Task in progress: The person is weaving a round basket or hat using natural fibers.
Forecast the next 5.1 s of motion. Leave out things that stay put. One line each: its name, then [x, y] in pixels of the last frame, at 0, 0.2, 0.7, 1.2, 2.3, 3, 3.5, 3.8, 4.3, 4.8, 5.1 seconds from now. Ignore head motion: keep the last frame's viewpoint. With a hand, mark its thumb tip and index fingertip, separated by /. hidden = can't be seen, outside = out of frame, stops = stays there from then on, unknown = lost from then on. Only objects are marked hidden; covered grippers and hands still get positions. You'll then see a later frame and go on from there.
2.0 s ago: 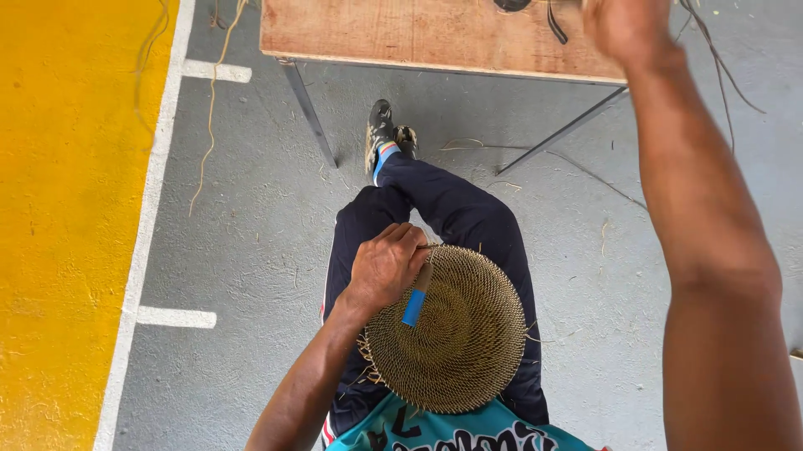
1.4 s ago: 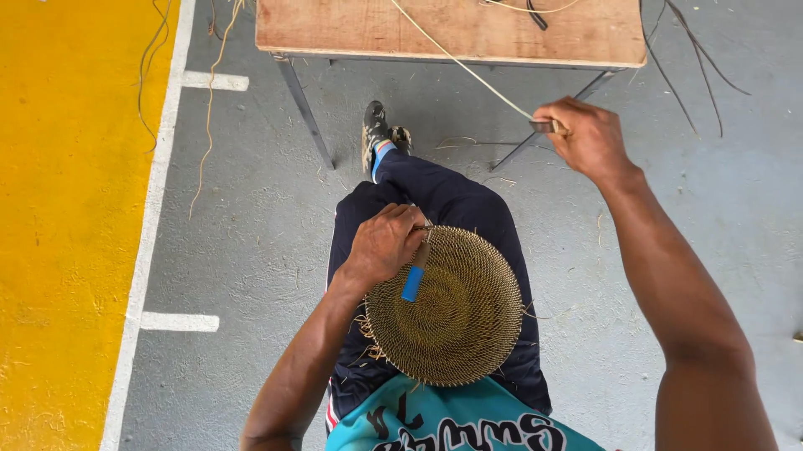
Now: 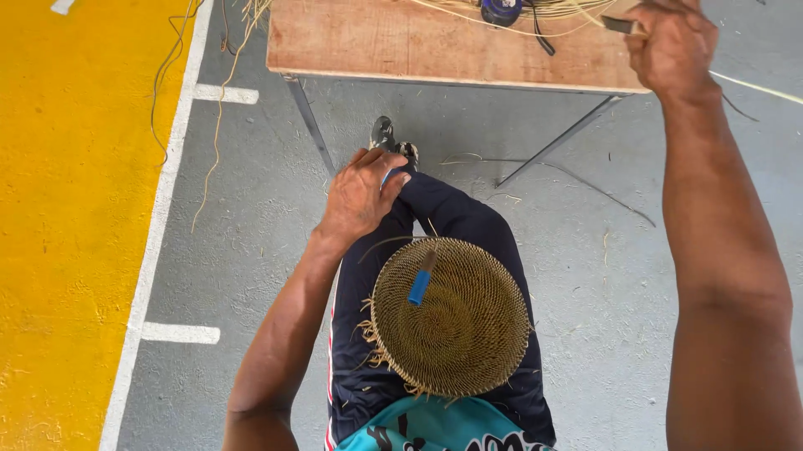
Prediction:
round woven basket: [449, 317] [449, 317] [445, 307] [447, 300] [448, 309] stops
wooden-handled knife: [622, 25] [582, 5] [571, 19] [558, 52] [676, 339] [494, 236] [466, 216] [461, 223] [460, 232] stops
pale fiber strand: [749, 85] [719, 18] [635, 7] [635, 7] hidden hidden hidden hidden hidden hidden hidden
pale fiber strand: [512, 30] [512, 30] outside outside [464, 280] [381, 222] [338, 224] [335, 207] [339, 211] [329, 213] [339, 212]
left hand: [405, 179]/[401, 162] [423, 175]/[419, 160] [428, 244]/[426, 229] [428, 235]/[427, 220] [416, 206]/[425, 201] [429, 226]/[431, 213] [422, 220]/[429, 218] [421, 218]/[427, 228] [420, 229]/[425, 243] stops
right hand: [643, 35]/[636, 26] [603, 13]/[602, 14] [565, 28]/[574, 16] [559, 49]/[554, 49] [743, 334]/[719, 349] [459, 224]/[454, 225] [481, 216]/[464, 230] [458, 223]/[445, 210] [446, 232]/[445, 214] [447, 233]/[445, 217] [453, 228]/[453, 215]

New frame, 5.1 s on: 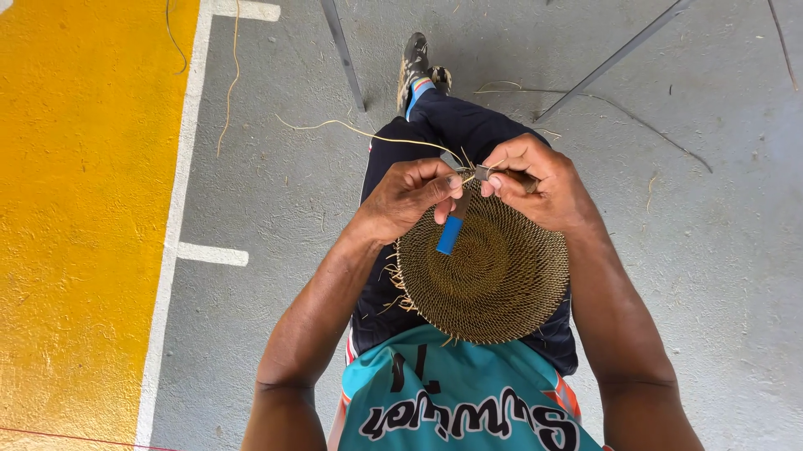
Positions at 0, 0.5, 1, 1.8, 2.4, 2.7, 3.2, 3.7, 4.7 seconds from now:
round woven basket: [482, 261] [482, 261] [482, 261] [482, 261] [482, 261] [482, 261] [482, 261] [489, 243] [487, 228]
blue-handled awl: [450, 229] [450, 229] [450, 229] [450, 229] [450, 229] [450, 229] [450, 229] [450, 229] [472, 250]
wooden-handled knife: [506, 179] [500, 186] [523, 184] [579, 180] [502, 183] [495, 200] [482, 230] stops
pale fiber strand: [379, 138] [374, 135] [383, 138] [385, 133] [382, 130] [379, 131] [374, 136] [444, 101] [443, 151]
left hand: [455, 182]/[458, 193] [457, 178]/[458, 193] [455, 188]/[455, 201] [463, 178]/[462, 193] [463, 176]/[459, 181] [452, 163]/[450, 169] [456, 161]/[451, 160] [445, 168]/[454, 133] [439, 148]/[434, 143]
right hand: [490, 178]/[492, 163] [490, 187]/[489, 159] [511, 189]/[507, 172] [559, 147]/[554, 137] [502, 182]/[497, 169] [471, 248]/[460, 232] [471, 164]/[472, 154] [594, 127]/[581, 129] [460, 213]/[460, 211]

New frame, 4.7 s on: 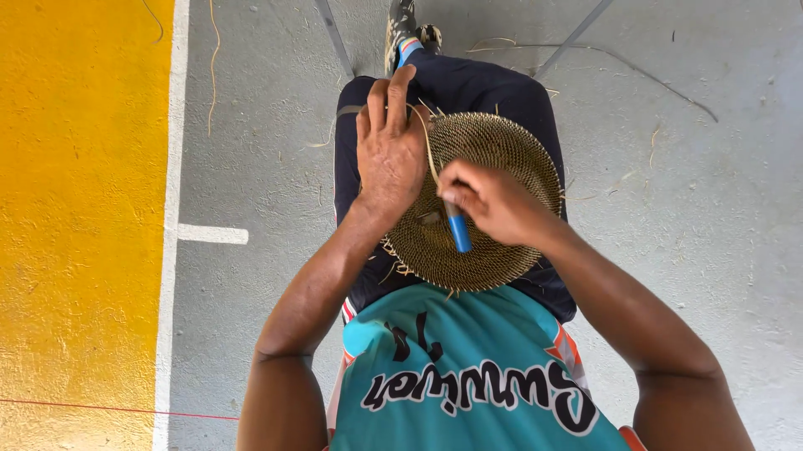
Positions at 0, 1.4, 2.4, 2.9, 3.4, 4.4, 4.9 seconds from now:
round woven basket: [472, 203] [466, 214] [467, 219] [471, 221] [458, 216] [464, 217] [465, 217]
pale fiber strand: [424, 128] [509, 66] [496, 97] [498, 94] [489, 85] [506, 76] [559, 161]
left hand: [421, 126]/[416, 120] [465, 148]/[456, 130] [472, 149]/[432, 144] [473, 143]/[450, 134] [460, 131]/[459, 118] [456, 147]/[477, 119] [454, 144]/[474, 119]
right hand: [446, 191]/[447, 189] [483, 120]/[483, 123] [494, 146]/[497, 136] [492, 141]/[494, 135] [480, 141]/[489, 124] [508, 123]/[511, 109] [498, 111]/[502, 102]

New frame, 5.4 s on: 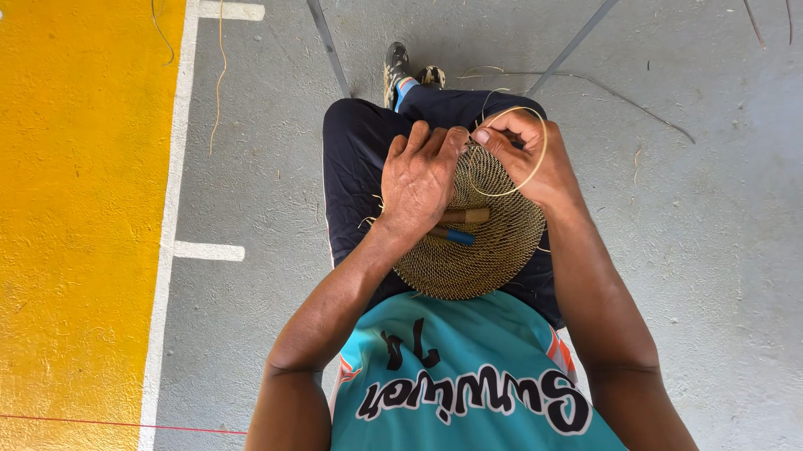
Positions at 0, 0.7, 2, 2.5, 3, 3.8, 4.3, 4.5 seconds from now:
pale fiber strand: [542, 150] [488, 150] [551, 68] [602, 110] [608, 174] [458, 46] [430, 192] [490, 76]
left hand: [454, 151]/[457, 136] [450, 135]/[443, 135] [454, 141]/[449, 140] [454, 138]/[446, 138] [447, 137]/[443, 134] [443, 130]/[438, 127] [443, 151]/[442, 141] [456, 143]/[449, 137]
right hand: [478, 134]/[481, 135] [464, 217]/[457, 216] [457, 229]/[456, 228] [459, 271]/[463, 264] [459, 157]/[464, 145] [457, 143]/[458, 138] [435, 179]/[439, 165] [473, 105]/[472, 87]

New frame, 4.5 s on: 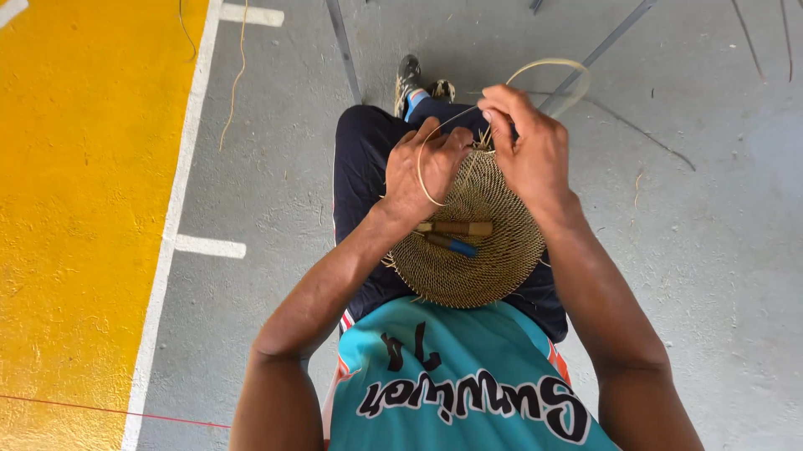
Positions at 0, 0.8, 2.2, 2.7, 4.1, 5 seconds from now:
pale fiber strand: [502, 88] [536, 145] [478, 145] [499, 181] [633, 131] [488, 66]
left hand: [466, 152]/[460, 145] [465, 155]/[465, 141] [461, 138]/[457, 135] [459, 141]/[448, 142] [454, 159]/[473, 144] [450, 154]/[463, 133]
right hand: [485, 115]/[485, 97] [488, 133]/[490, 133] [457, 234]/[453, 223] [455, 244]/[442, 238] [448, 241]/[441, 236] [471, 129]/[472, 127]

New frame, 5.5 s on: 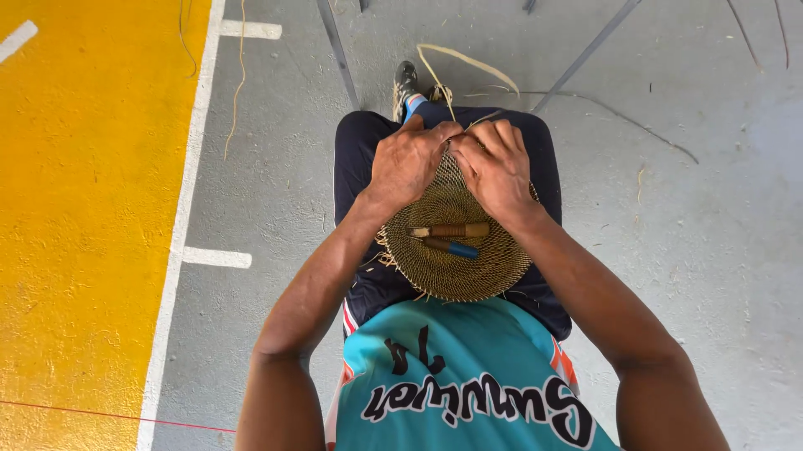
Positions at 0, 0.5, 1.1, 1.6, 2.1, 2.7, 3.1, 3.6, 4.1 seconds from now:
pale fiber strand: [454, 54] [476, 91] [493, 105] [510, 157] [509, 162] [498, 131] [485, 112] [515, 139] [613, 167]
left hand: [446, 142]/[455, 124] [444, 154]/[462, 136] [453, 151]/[457, 135] [455, 154]/[461, 141] [454, 156]/[456, 145] [457, 147]/[450, 138] [452, 145]/[452, 139] [455, 146]/[446, 142] [452, 145]/[442, 143]
right hand: [449, 151]/[454, 143] [435, 189]/[428, 175] [469, 185]/[467, 176] [482, 131]/[483, 128] [474, 141]/[476, 138] [473, 141]/[478, 128] [455, 167]/[459, 154] [445, 203]/[445, 187] [439, 220]/[438, 200]

